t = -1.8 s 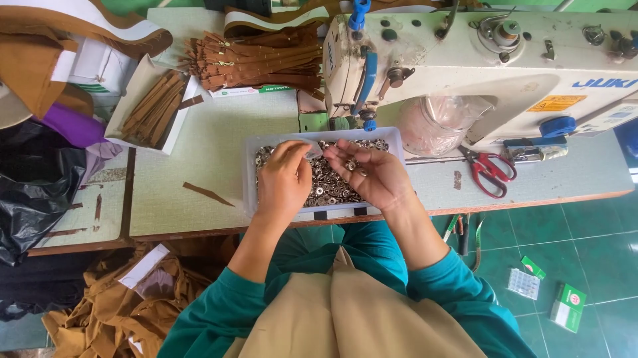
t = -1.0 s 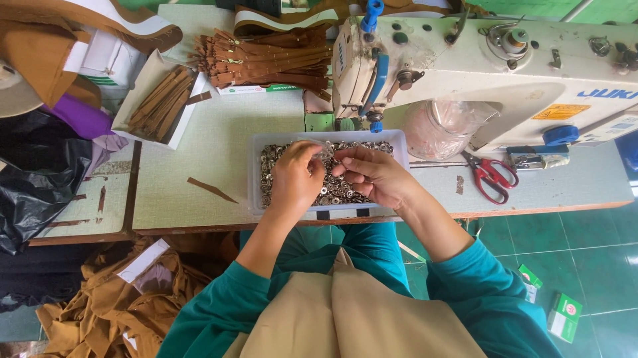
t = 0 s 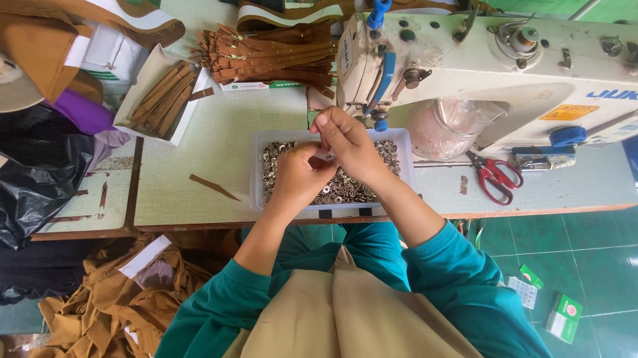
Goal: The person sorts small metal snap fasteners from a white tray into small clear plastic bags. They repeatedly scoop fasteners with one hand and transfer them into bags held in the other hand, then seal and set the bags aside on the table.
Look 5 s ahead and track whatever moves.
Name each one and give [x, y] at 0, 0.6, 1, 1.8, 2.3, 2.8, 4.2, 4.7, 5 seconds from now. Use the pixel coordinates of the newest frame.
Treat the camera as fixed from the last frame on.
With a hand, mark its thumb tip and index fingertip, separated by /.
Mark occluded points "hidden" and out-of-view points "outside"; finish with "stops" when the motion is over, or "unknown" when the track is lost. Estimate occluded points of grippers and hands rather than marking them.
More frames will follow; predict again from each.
small clear plastic zip bag: [325, 154] [324, 152] [320, 146] [312, 145] [327, 150] [333, 148] [329, 149] [325, 144] [326, 161]
left hand: [339, 158]/[332, 153] [339, 154]/[332, 147] [314, 150]/[319, 136] [301, 149]/[305, 141] [318, 156]/[323, 146] [324, 155]/[330, 142] [340, 155]/[337, 141] [326, 161]/[321, 107] [337, 164]/[333, 124]
right hand: [322, 117]/[312, 132] [328, 120]/[313, 134] [348, 151]/[340, 153] [329, 157]/[327, 159] [343, 154]/[337, 148] [352, 147]/[344, 146] [340, 143]/[336, 144] [342, 150]/[339, 146] [335, 161]/[332, 158]

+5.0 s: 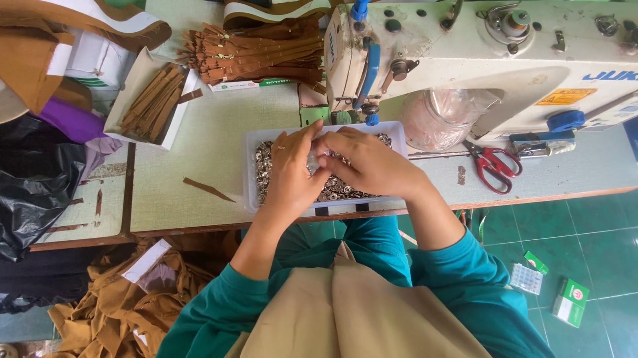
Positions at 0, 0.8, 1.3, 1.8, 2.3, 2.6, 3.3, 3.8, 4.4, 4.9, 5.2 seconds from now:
left hand: [326, 161]/[320, 121] [341, 177]/[337, 132] [332, 170]/[328, 149] [336, 175]/[328, 151] [341, 170]/[327, 156] [343, 169]/[328, 164] [343, 166]/[325, 136] [345, 169]/[324, 143] [341, 157]/[327, 146] [342, 161]/[323, 147] [346, 168]/[318, 147]
right hand: [322, 159]/[319, 156] [322, 155]/[323, 153] [376, 160]/[367, 154] [362, 157]/[354, 157] [333, 161]/[323, 157] [338, 165]/[324, 164] [371, 172]/[358, 156] [360, 155]/[351, 152] [341, 150]/[332, 144] [354, 150]/[345, 148] [357, 179]/[349, 170]

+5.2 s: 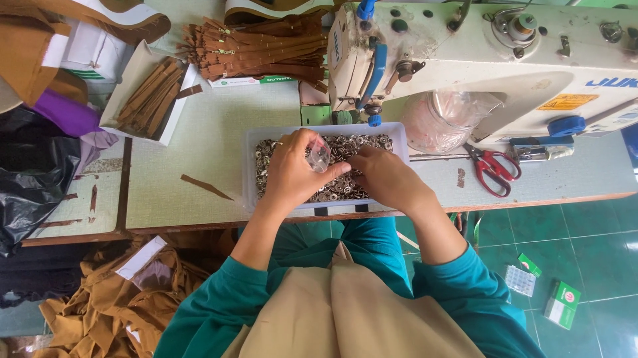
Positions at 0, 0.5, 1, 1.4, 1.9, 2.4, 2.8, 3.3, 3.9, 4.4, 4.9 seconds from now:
left hand: [348, 167]/[321, 146] [343, 160]/[325, 148] [342, 154]/[329, 149] [338, 157]/[329, 149] [337, 154]/[329, 150] [341, 164]/[326, 129] [330, 166]/[320, 130] [325, 159]/[312, 128] [326, 159]/[314, 128] [330, 162]/[320, 129] [333, 161]/[321, 129]
right hand: [358, 179]/[350, 170] [359, 162]/[349, 162] [341, 152]/[335, 148] [347, 151]/[338, 149] [342, 150]/[331, 151] [337, 150]/[331, 153] [356, 155]/[347, 154] [362, 158]/[355, 152] [350, 153]/[343, 149] [346, 139]/[338, 133] [357, 164]/[347, 162]

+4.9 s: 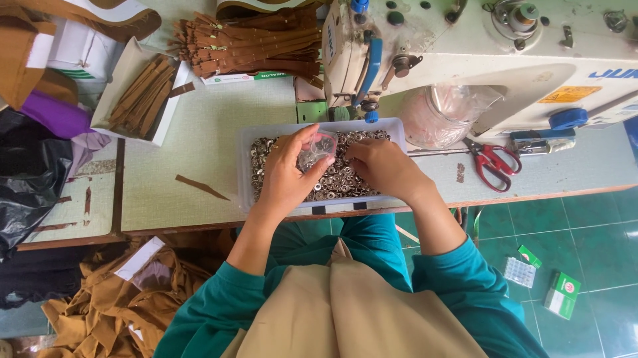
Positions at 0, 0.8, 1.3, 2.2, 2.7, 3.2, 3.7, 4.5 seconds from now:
right hand: [355, 160]/[345, 158] [330, 141]/[327, 139] [354, 163]/[347, 153] [363, 137]/[354, 136] [361, 161]/[355, 161] [340, 167]/[334, 171] [354, 137]/[348, 132] [347, 140]/[339, 141]

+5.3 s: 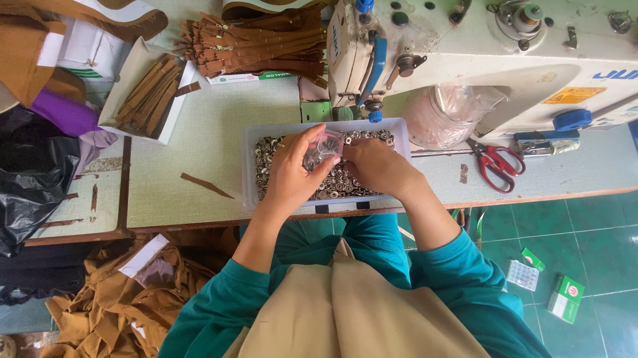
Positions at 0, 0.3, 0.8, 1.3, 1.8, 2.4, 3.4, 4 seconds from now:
right hand: [349, 160]/[345, 161] [355, 153]/[349, 155] [339, 138]/[331, 133] [361, 151]/[354, 152] [357, 152]/[350, 152] [360, 139]/[354, 141] [364, 153]/[356, 155] [329, 144]/[325, 140]

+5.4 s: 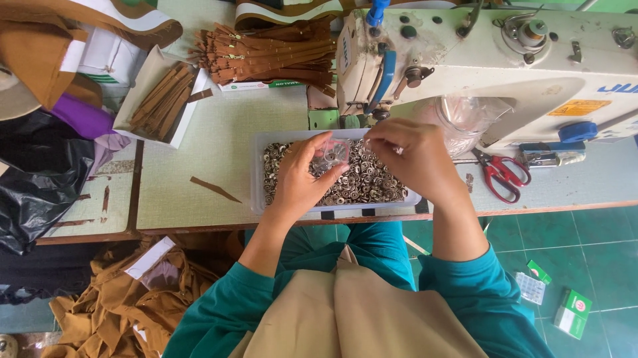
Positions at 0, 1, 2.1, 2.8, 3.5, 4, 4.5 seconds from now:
left hand: [344, 166]/[329, 132] [345, 167]/[329, 132] [341, 164]/[327, 131] [340, 165]/[326, 131] [311, 146]/[323, 143] [329, 151]/[333, 148] [334, 155]/[333, 152]
right hand: [373, 140]/[363, 138] [346, 148]/[340, 142] [351, 141]/[342, 145] [340, 132]/[331, 133] [347, 145]/[344, 130] [345, 153]/[344, 148] [346, 153]/[345, 152]

